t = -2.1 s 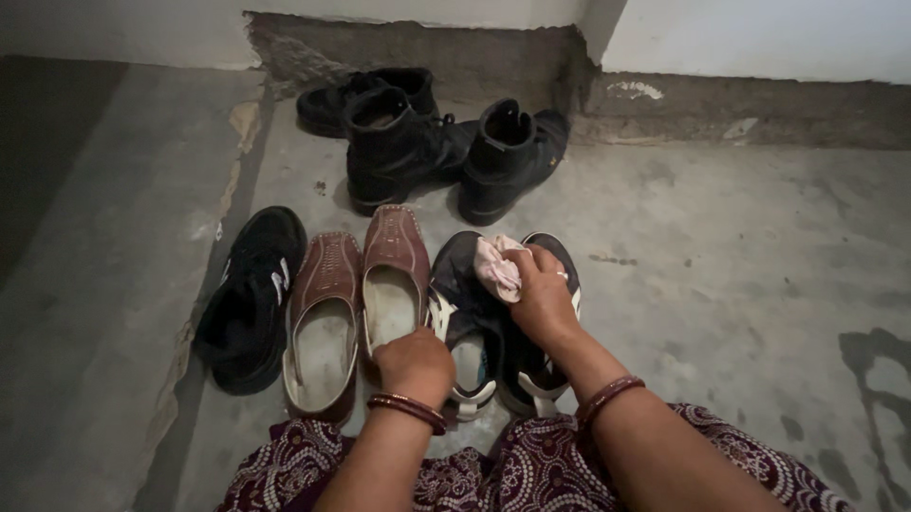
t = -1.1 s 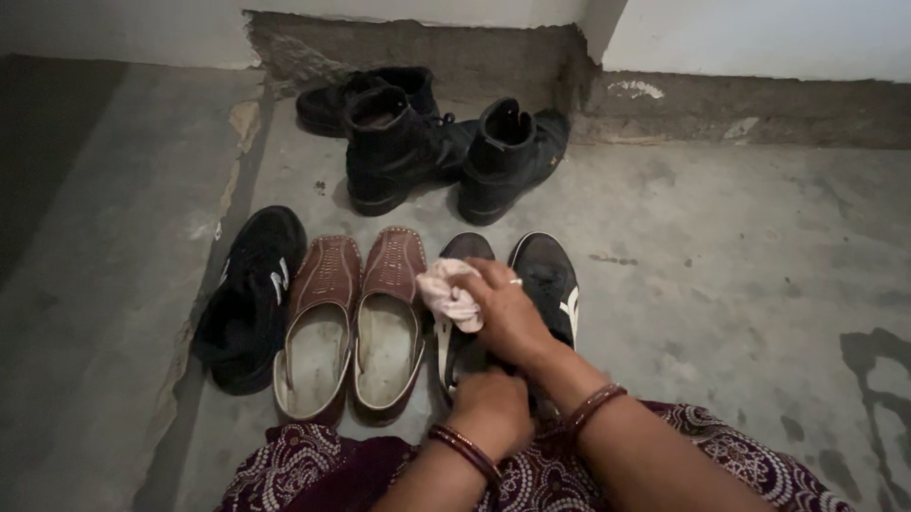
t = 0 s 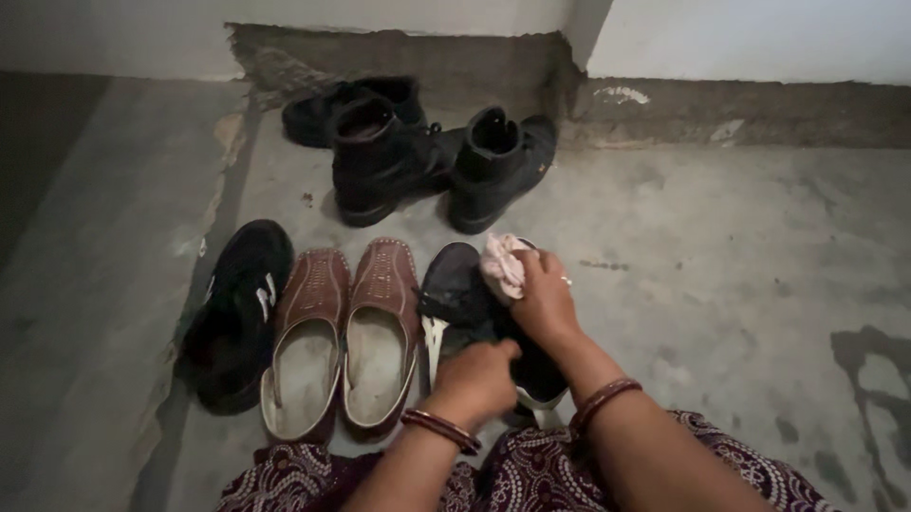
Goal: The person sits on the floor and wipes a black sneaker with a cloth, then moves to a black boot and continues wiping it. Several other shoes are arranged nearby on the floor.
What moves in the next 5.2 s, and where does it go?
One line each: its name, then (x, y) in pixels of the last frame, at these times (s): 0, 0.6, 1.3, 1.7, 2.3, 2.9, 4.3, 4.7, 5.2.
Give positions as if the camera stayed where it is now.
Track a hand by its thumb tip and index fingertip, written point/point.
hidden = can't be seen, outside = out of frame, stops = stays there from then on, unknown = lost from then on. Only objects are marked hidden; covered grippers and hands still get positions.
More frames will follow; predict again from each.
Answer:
pale pink cloth: (503, 266) (488, 280) (505, 267) (502, 265) (524, 269) (469, 381) (507, 280) (458, 308) (540, 257)
black sneaker with white stripes: (455, 321) (478, 339) (478, 339) (478, 339) (478, 339) (486, 385) (581, 318) stops
black sneaker with white stripes: (532, 348) (532, 348) (532, 348) (532, 348) (532, 348) (544, 312) (656, 283) stops
black lace-up boot: (500, 166) (500, 166) (518, 146) (512, 151) (500, 192) (465, 251) (463, 327) (464, 326) (491, 311)
left hand: (502, 384)/(514, 354) (470, 222)/(474, 185) (505, 175)/(502, 166) (483, 200)/(485, 202) (465, 212)/(470, 202) (436, 263)/(442, 256) (453, 315)/(437, 317) (426, 334)/(408, 324) (525, 380)/(522, 372)
right hand: (500, 281)/(512, 252) (504, 308)/(501, 269) (507, 284)/(514, 251) (515, 298)/(513, 255) (516, 292)/(530, 256) (471, 358)/(478, 339) (524, 296)/(525, 261) (458, 338)/(468, 297) (553, 274)/(550, 242)

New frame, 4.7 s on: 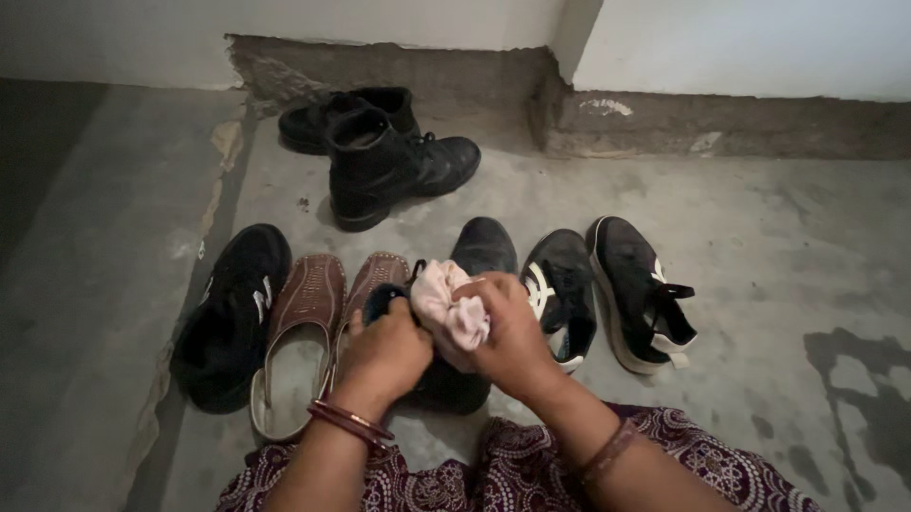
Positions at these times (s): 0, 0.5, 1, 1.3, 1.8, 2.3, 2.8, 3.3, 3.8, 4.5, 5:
pale pink cloth: (450, 306) (526, 259) (456, 262) (495, 245) (549, 277) (542, 318) (540, 341) (555, 317) (563, 277) (557, 314) (577, 329)
black lace-up boot: (455, 324) (481, 310) (489, 343) (485, 326) (485, 323) (474, 338) (474, 336) (474, 334) (476, 333) (475, 319) (470, 319)
left hand: (419, 331)/(403, 322) (513, 375)/(510, 368) (536, 398)/(524, 374) (536, 399)/(527, 381) (485, 285)/(490, 276) (456, 317)/(461, 285) (467, 307)/(475, 281) (443, 275)/(443, 249) (491, 298)/(473, 292) (452, 289)/(451, 287) (457, 291)/(453, 290)
right hand: (449, 333)/(459, 295) (540, 276)/(537, 246) (462, 285)/(466, 256) (498, 257)/(512, 239) (565, 251)/(569, 263) (535, 289)/(547, 292) (513, 307)/(504, 314) (536, 289)/(516, 292) (576, 246)/(572, 249) (561, 334)/(566, 296) (569, 313)/(582, 311)

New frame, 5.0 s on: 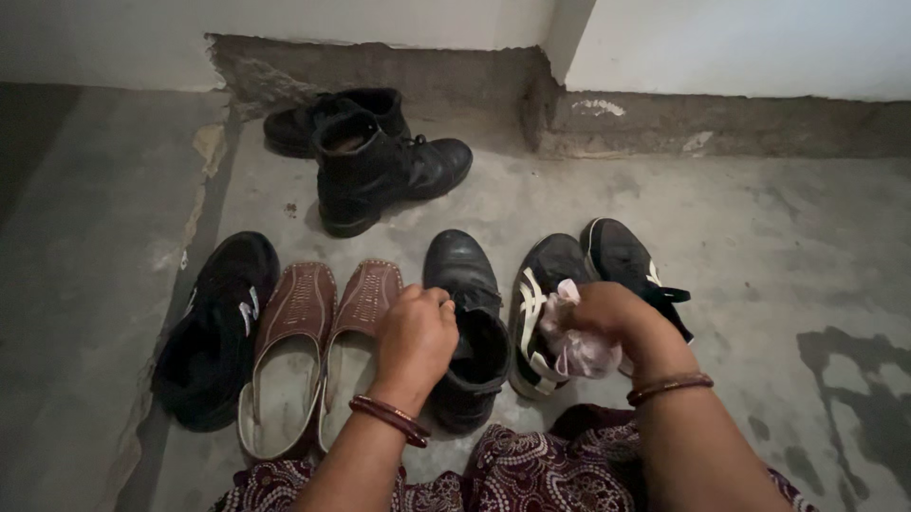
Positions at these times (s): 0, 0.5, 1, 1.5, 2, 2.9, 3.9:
pale pink cloth: (575, 337) (538, 307) (555, 332) (546, 333) (550, 337) (569, 305) (569, 305)
left hand: (452, 302)/(447, 300) (462, 306)/(453, 301) (445, 297)/(445, 286) (467, 318)/(463, 298) (465, 313)/(458, 303) (420, 276)/(429, 262) (451, 274)/(450, 257)
right hand: (565, 320)/(579, 317) (548, 310)/(558, 290) (563, 336)/(563, 324) (555, 342)/(567, 337) (549, 344)/(565, 337) (502, 263)/(497, 243) (485, 283)/(478, 283)

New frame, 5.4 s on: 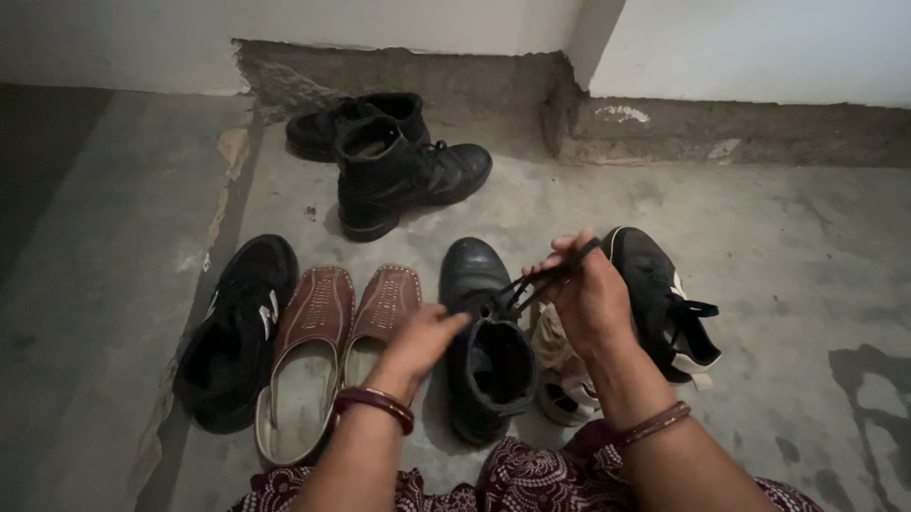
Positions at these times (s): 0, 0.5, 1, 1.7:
left hand: (463, 317)/(451, 314) (483, 325)/(509, 320) (477, 305)/(493, 289) (465, 310)/(466, 309)
right hand: (586, 234)/(558, 244) (511, 300)/(495, 295) (495, 322)/(483, 316) (549, 254)/(539, 269)

